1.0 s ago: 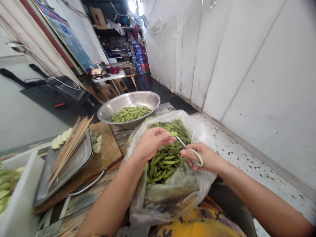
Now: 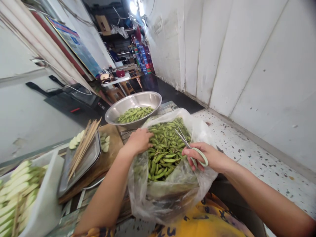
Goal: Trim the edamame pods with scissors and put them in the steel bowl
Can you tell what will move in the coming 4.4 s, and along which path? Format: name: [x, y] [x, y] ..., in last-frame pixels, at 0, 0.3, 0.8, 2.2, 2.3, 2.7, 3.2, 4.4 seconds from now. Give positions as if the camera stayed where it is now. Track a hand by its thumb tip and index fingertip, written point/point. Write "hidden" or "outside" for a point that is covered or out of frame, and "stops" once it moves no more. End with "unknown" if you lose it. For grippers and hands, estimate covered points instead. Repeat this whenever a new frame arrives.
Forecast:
scissors with pale green handles: [190, 147] [191, 148] [190, 147] [183, 145] [183, 145] [184, 144] [185, 142] [181, 147]
left hand: [153, 145]/[154, 136] [154, 146]/[154, 143] [171, 135]/[170, 138] [169, 126]/[165, 130] [169, 126]/[165, 130] [171, 128]/[167, 131] [165, 137]/[168, 132] [170, 132]/[169, 137]
right hand: [182, 151]/[184, 159] [183, 153]/[187, 159] [182, 152]/[186, 157] [174, 146]/[179, 154] [173, 147]/[181, 155] [175, 143]/[178, 153] [177, 141]/[178, 150] [172, 151]/[180, 157]

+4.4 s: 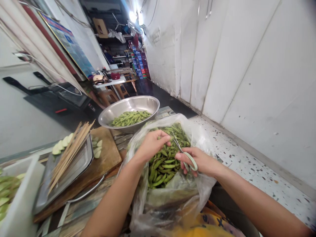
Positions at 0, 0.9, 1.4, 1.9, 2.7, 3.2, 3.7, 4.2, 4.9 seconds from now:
scissors with pale green handles: [182, 151] [182, 150] [181, 149] [184, 146] [183, 151] [182, 151] [182, 151] [181, 149] [170, 145]
green edamame pod: [168, 139] [163, 134] [170, 139] hidden hidden hidden hidden hidden hidden
green edamame pod: hidden hidden hidden hidden [169, 141] [170, 141] [168, 138] [169, 140] [150, 133]
left hand: [171, 137]/[169, 141] [173, 133]/[168, 134] [176, 136]/[169, 140] [158, 138]/[158, 137] [171, 141]/[171, 143] [171, 144]/[169, 143] [168, 132]/[164, 138] [171, 134]/[164, 140] [150, 126]/[148, 129]
right hand: [174, 156]/[181, 162] [174, 150]/[178, 159] [173, 151]/[179, 159] [178, 145]/[177, 154] [174, 154]/[179, 161] [172, 156]/[182, 162] [175, 153]/[179, 161] [175, 149]/[176, 159] [170, 158]/[174, 149]

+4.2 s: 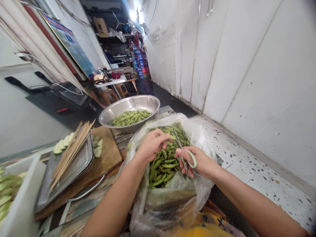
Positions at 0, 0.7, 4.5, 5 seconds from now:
scissors with pale green handles: [181, 149] [170, 144] [168, 157] [169, 154]
plastic bag of edamame: [168, 169] [168, 169] [173, 168] [172, 162]
green edamame pod: [169, 140] [149, 133] hidden hidden
left hand: [171, 134]/[164, 140] [150, 126]/[148, 128] [147, 146]/[140, 135] [130, 156]/[131, 151]
right hand: [175, 149]/[176, 159] [170, 158]/[174, 149] unknown

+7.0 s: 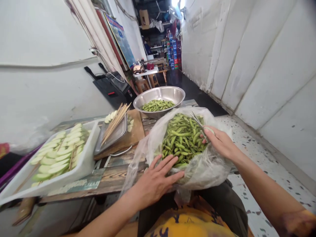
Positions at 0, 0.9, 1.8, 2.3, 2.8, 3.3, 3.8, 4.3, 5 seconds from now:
scissors with pale green handles: [202, 128] [195, 132] [195, 139] [194, 139] [195, 137] [193, 143] [196, 143] [199, 138] [194, 142]
green edamame pod: hidden hidden [181, 131] [183, 133] [175, 126] [181, 135] [187, 131] [172, 126] hidden
left hand: [170, 184]/[182, 175] [178, 135]/[179, 135] [185, 131]/[185, 136] [186, 134]/[187, 139] [182, 128]/[178, 129] [189, 134]/[183, 137] [193, 128]/[187, 134] [176, 123]/[176, 124] [184, 132]/[183, 133]
right hand: [204, 129]/[201, 134] [194, 133]/[193, 133] [185, 143]/[191, 145] [183, 146]/[191, 146] [189, 138]/[192, 144] [190, 143]/[192, 150] [201, 137]/[198, 147] [201, 132]/[198, 140] [191, 142]/[194, 148]

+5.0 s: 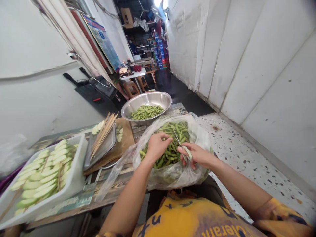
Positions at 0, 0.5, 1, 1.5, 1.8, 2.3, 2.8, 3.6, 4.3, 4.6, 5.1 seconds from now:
scissors with pale green handles: [181, 146] [180, 145] [182, 144] [180, 146] [181, 145] [183, 143] [181, 146] [180, 148] [180, 146] [181, 147] [189, 143]
left hand: [171, 139]/[171, 139] [175, 142]/[174, 143] [174, 136]/[170, 136] [174, 134]/[166, 137] [176, 135]/[167, 140] [160, 136]/[162, 136] [167, 137]/[167, 142] [169, 133]/[168, 140] [174, 137]/[171, 138] [169, 132]/[167, 135] [153, 101]/[149, 99]
right hand: [175, 149]/[180, 153] [176, 147]/[179, 152] [177, 146]/[180, 151] [174, 148]/[176, 153] [176, 147]/[177, 154] [181, 142]/[179, 148] [175, 149]/[178, 154] [175, 149]/[177, 155] [174, 148]/[177, 154] [176, 149]/[179, 155] [185, 143]/[183, 149]

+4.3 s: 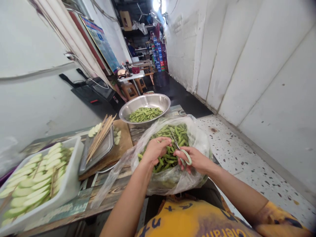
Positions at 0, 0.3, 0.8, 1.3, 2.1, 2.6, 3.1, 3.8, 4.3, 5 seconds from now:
scissors with pale green handles: [179, 149] [181, 150] [188, 146] [184, 147] [180, 150] [179, 148] [184, 144] [181, 149] [180, 148] [178, 147]
left hand: [173, 140]/[170, 141] [168, 135]/[166, 138] [152, 103]/[148, 101] [169, 134]/[170, 138] [169, 137]/[166, 138] [171, 139]/[167, 141] [163, 137]/[163, 134] [173, 139]/[172, 140] [172, 143]/[169, 143] [171, 138]/[167, 140]
right hand: [174, 151]/[176, 157] [175, 152]/[179, 158] [185, 146]/[182, 152] [178, 148]/[181, 154] [174, 152]/[178, 159] [173, 150]/[176, 157] [179, 144]/[178, 151] [174, 151]/[179, 157] [173, 153]/[180, 158] [173, 148]/[174, 156]

